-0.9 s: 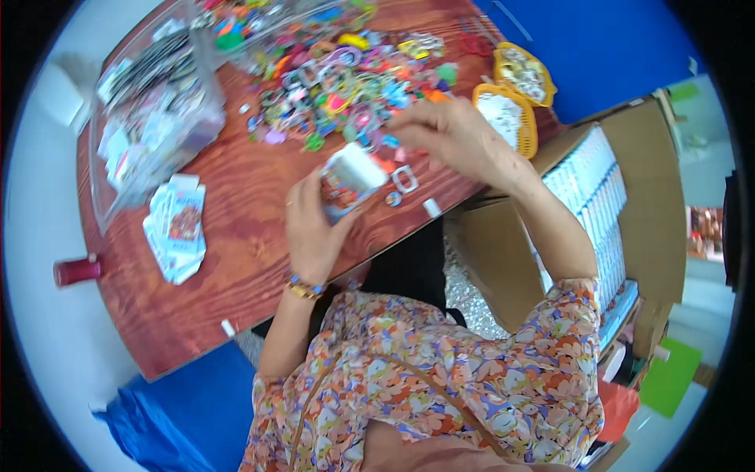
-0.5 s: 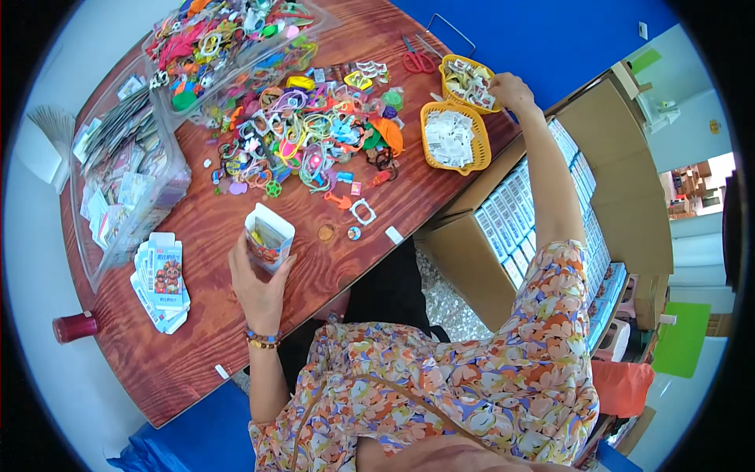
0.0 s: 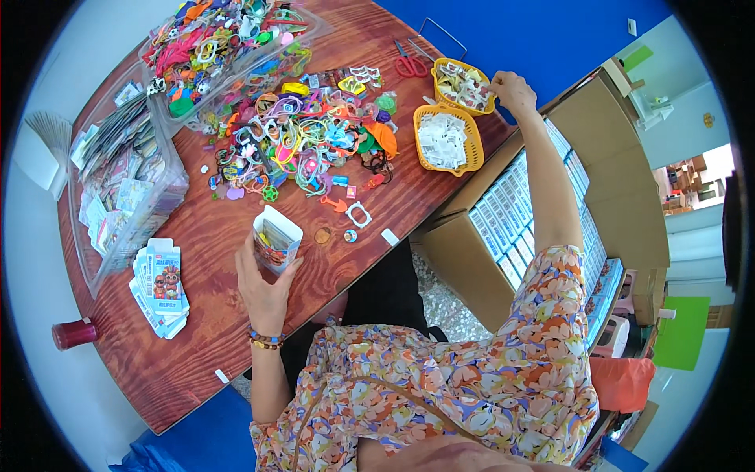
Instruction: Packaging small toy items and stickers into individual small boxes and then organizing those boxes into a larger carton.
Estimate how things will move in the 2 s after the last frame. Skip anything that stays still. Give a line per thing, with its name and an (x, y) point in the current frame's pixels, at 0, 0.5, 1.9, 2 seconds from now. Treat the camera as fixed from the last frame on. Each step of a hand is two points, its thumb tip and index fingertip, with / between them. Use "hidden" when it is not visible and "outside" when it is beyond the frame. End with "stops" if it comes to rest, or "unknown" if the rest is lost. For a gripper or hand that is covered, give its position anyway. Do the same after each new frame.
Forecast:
small blue cartoon-printed box: (276, 241) (284, 235) (269, 271) (270, 272)
small white packet: (485, 90) (293, 202) hidden hidden
left hand: (296, 263)/(252, 234) (303, 257)/(253, 230) (265, 281)/(237, 258) (265, 281)/(239, 259)
right hand: (491, 84)/(493, 84) (307, 189)/(316, 188) (284, 257)/(263, 238) (285, 258)/(264, 241)

